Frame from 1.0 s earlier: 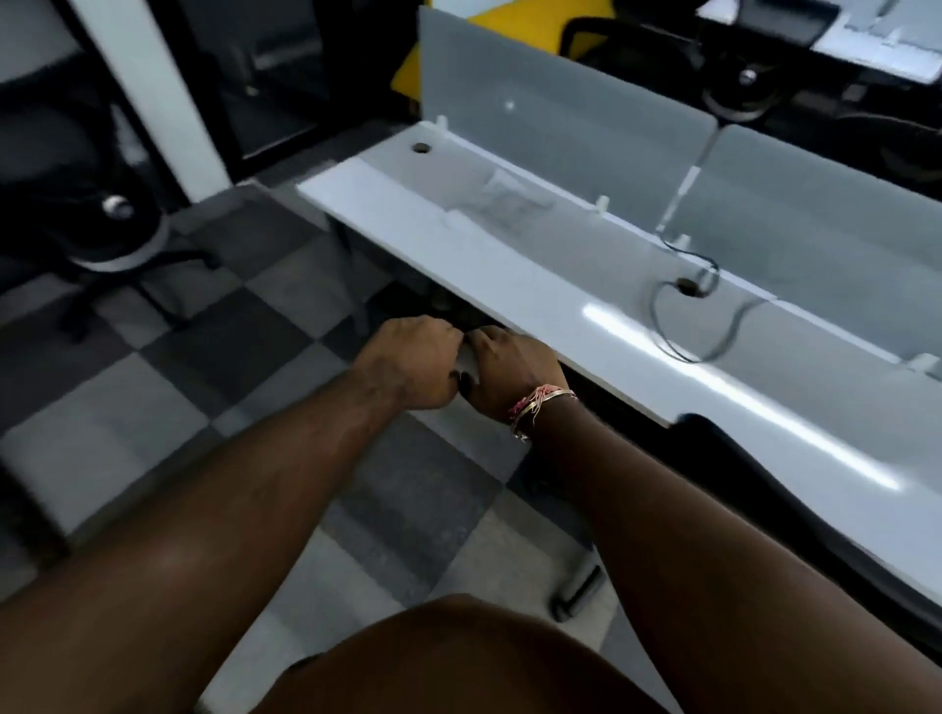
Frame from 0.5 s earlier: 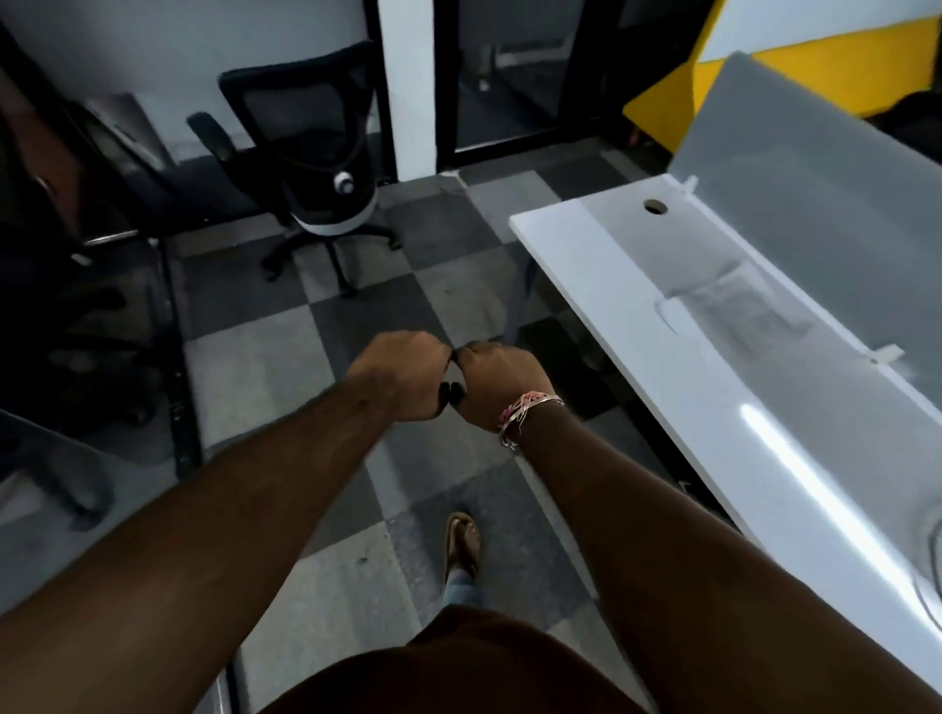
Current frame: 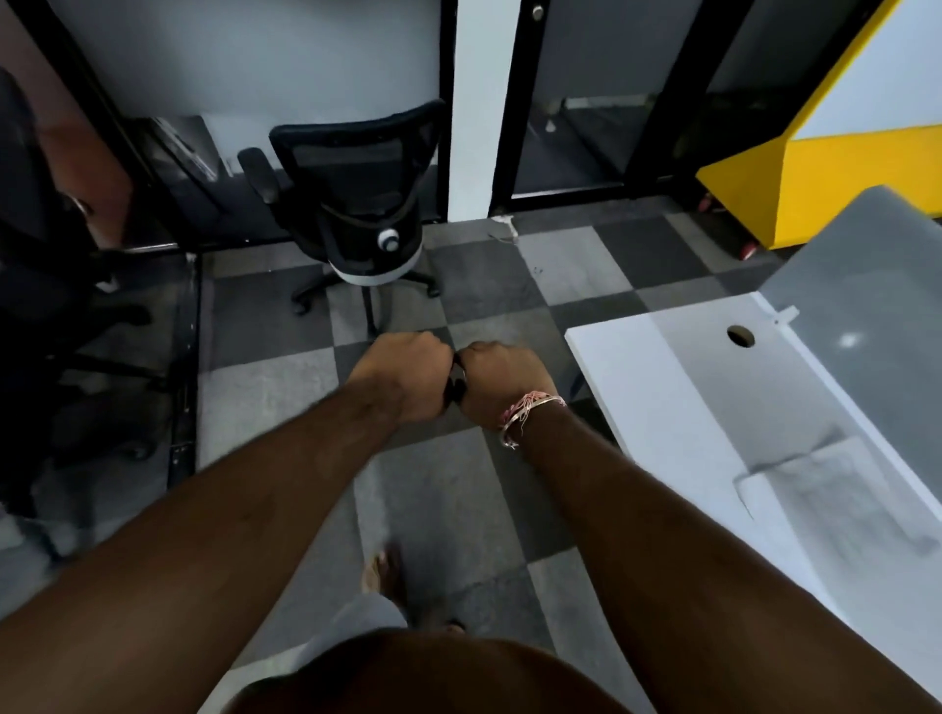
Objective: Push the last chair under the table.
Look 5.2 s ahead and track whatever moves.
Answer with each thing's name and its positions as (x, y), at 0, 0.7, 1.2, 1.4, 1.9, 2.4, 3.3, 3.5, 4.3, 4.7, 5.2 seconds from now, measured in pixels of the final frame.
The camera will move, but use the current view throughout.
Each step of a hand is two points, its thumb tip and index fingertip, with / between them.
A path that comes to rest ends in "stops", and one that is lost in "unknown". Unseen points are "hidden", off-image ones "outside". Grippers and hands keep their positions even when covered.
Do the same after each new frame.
black mesh-back office chair: (358, 203) (358, 203) (349, 194) (352, 211) (355, 215) (373, 250) (394, 350) (395, 380) (430, 482) (486, 536) (565, 563)
left hand: (435, 379)/(432, 377) (365, 161)/(360, 164) (368, 119)/(360, 111) (376, 132)/(371, 131) (367, 150)/(363, 147) (347, 205)/(340, 205) (317, 373)/(313, 362) (289, 424)/(291, 411) (268, 613)/(277, 587) (306, 648)/(309, 631) (428, 654)/(435, 629)
right hand: (459, 388)/(464, 378) (375, 159)/(380, 159) (369, 118)/(368, 109) (378, 133)/(377, 126) (372, 139)/(379, 133) (352, 197)/(360, 201) (317, 368)/(332, 363) (303, 420)/(316, 420) (275, 609)/(287, 621) (310, 668)/(324, 678) (435, 673)/(459, 678)

